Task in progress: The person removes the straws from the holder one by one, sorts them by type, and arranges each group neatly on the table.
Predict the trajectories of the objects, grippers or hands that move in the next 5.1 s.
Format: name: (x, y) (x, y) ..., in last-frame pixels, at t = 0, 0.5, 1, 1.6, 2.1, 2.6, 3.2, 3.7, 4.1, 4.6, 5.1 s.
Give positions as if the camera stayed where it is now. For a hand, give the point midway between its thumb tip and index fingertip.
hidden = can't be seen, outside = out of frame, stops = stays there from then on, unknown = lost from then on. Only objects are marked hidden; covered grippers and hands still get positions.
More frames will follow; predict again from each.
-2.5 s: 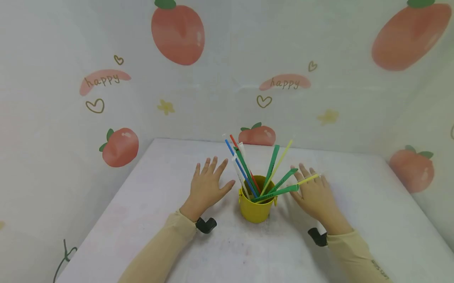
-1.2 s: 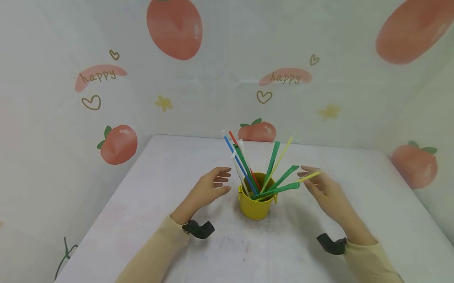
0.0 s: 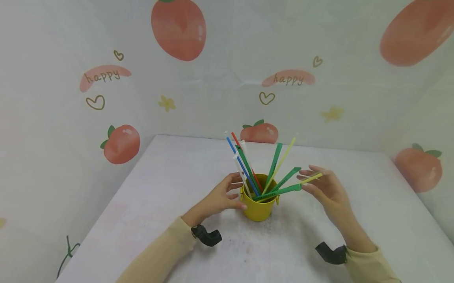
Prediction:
thin yellow wrapped straw: (292, 187) (292, 187) (292, 187) (291, 187) (291, 186) (292, 187) (305, 176) (349, 146) (333, 161) (306, 198) (296, 208)
right hand: (305, 179) (306, 181) (305, 183) (306, 183) (307, 183) (307, 183) (329, 164) (393, 120) (360, 130) (309, 164) (298, 173)

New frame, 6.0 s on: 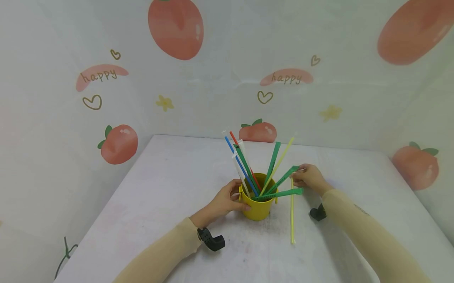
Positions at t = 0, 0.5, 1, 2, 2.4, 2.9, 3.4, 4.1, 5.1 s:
thick green wrapped straw: (279, 193) (279, 193) (279, 193) (279, 193) (279, 193) (280, 194) (280, 194) (283, 192) (344, 157)
right hand: (293, 174) (293, 173) (300, 166) (308, 193) (295, 195) (288, 193) (287, 195) (289, 193) (373, 129)

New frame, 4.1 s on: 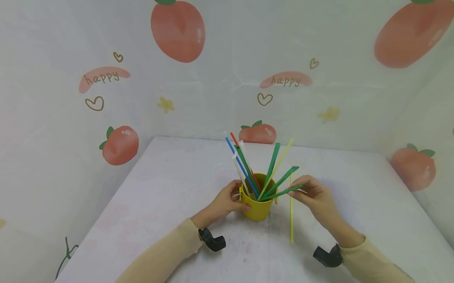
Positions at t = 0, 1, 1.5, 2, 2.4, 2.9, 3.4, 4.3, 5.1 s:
thick green wrapped straw: (283, 192) (342, 157) (325, 185) (308, 202) (302, 204) (300, 206) stops
right hand: (289, 192) (370, 129) (333, 154) (308, 174) (302, 176) (299, 179) (299, 180) (299, 180) (304, 168)

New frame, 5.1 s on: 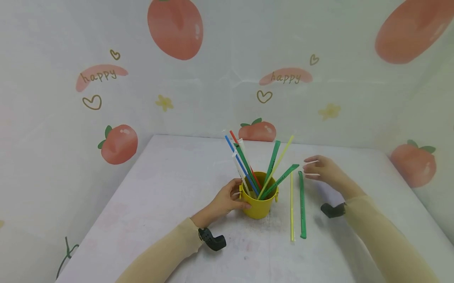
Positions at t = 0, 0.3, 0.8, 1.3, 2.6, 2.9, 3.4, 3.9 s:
thick green wrapped straw: (279, 180) (279, 180) (279, 180) (279, 180) (282, 179) (286, 177) (316, 154) (333, 157)
right hand: (304, 166) (308, 152) (297, 167) (286, 179) (288, 175) (293, 169) (338, 141) (354, 134)

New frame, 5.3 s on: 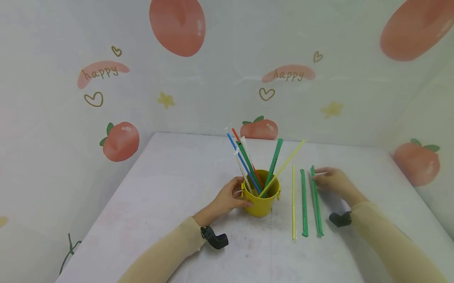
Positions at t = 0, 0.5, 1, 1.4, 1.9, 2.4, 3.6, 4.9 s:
right hand: (313, 176) (314, 180) (313, 180) (314, 181) (315, 181) (317, 177) (303, 148) (295, 154)

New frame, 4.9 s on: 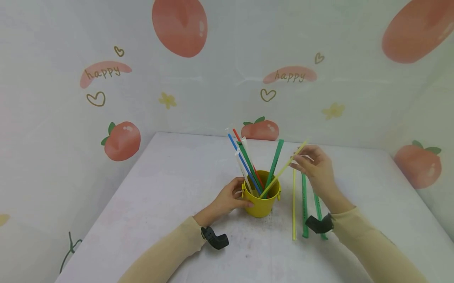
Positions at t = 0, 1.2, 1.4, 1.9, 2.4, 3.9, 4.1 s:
thin yellow wrapped straw: (284, 169) (350, 140) (341, 157) (333, 191) (332, 209) (330, 214) (330, 214)
right hand: (296, 155) (373, 108) (353, 124) (329, 159) (325, 176) (322, 181) (322, 181)

